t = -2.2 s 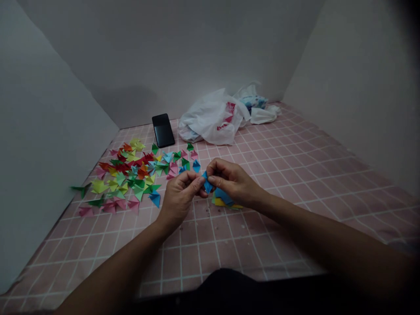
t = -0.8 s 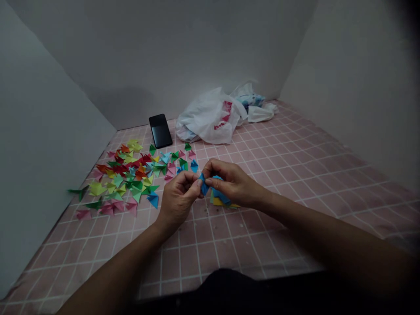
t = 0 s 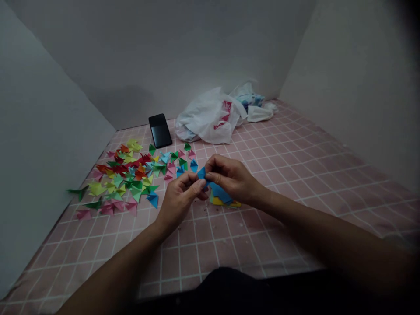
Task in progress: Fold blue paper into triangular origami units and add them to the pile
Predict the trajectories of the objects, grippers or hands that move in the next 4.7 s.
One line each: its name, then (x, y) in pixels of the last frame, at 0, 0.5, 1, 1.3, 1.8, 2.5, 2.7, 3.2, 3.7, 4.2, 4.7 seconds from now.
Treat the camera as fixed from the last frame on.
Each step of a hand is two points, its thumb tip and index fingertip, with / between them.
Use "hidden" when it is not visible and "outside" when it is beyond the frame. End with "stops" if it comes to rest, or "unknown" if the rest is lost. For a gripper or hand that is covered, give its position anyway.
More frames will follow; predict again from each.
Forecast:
left hand: (205, 180)/(204, 185) (202, 177)/(199, 182) stops

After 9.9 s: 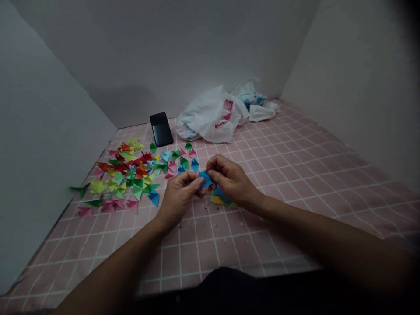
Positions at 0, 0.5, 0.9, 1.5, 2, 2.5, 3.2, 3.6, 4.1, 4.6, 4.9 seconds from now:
left hand: (205, 178)/(202, 182) (201, 173)/(204, 181) (199, 174)/(199, 180) (202, 175)/(200, 180) (201, 174)/(199, 178) (203, 176)/(198, 181) (205, 177)/(200, 184) (204, 177)/(201, 182) (203, 175)/(199, 183) (202, 174)/(199, 184) (195, 171)/(195, 181)
right hand: (207, 172)/(209, 174) (204, 169)/(212, 176) (203, 172)/(210, 177) (205, 168)/(209, 181) (204, 172)/(212, 183) (202, 175)/(210, 183) (203, 173)/(210, 182) (201, 173)/(210, 182) (199, 180)/(207, 184) (199, 181)/(207, 185) (201, 174)/(207, 184)

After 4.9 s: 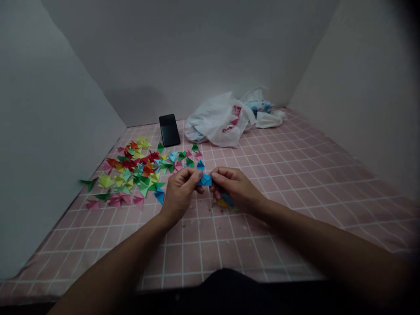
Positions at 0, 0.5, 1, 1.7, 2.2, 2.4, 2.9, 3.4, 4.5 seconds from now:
left hand: (203, 172)/(202, 181) (204, 172)/(203, 183) (211, 178)/(204, 184) (211, 179)/(205, 184) (210, 177)/(204, 183) (211, 179)/(204, 185) (205, 173)/(204, 189) (208, 177)/(208, 169) (210, 178)/(205, 178)
right hand: (209, 175)/(214, 186) (206, 180)/(211, 187) (210, 174)/(216, 185) (209, 175)/(216, 186) (209, 177)/(214, 183) (210, 177)/(217, 184) (207, 181)/(214, 185) (214, 176)/(217, 179) (211, 179)/(212, 174)

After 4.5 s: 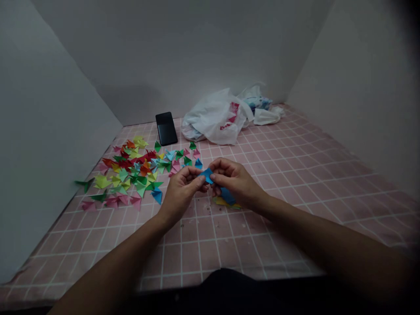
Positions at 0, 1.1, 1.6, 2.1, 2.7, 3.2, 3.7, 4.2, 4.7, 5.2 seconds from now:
right hand: (208, 177)/(210, 173) (210, 178)/(213, 176) (210, 178)/(212, 176) (207, 177)/(209, 176) (209, 174)/(208, 173) (207, 176)/(208, 179) (206, 185)/(208, 182) stops

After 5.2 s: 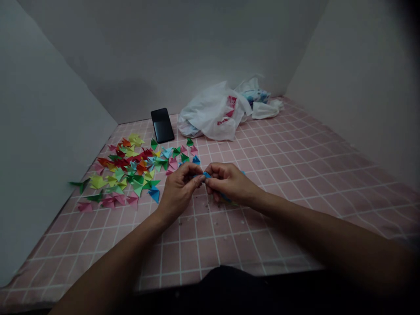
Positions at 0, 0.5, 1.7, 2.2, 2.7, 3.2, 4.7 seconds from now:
right hand: (204, 184)/(205, 183) (206, 186)/(205, 183) (201, 185)/(205, 185) (204, 180)/(208, 182) (200, 182)/(206, 183) (202, 181)/(207, 183) (208, 176)/(206, 180)

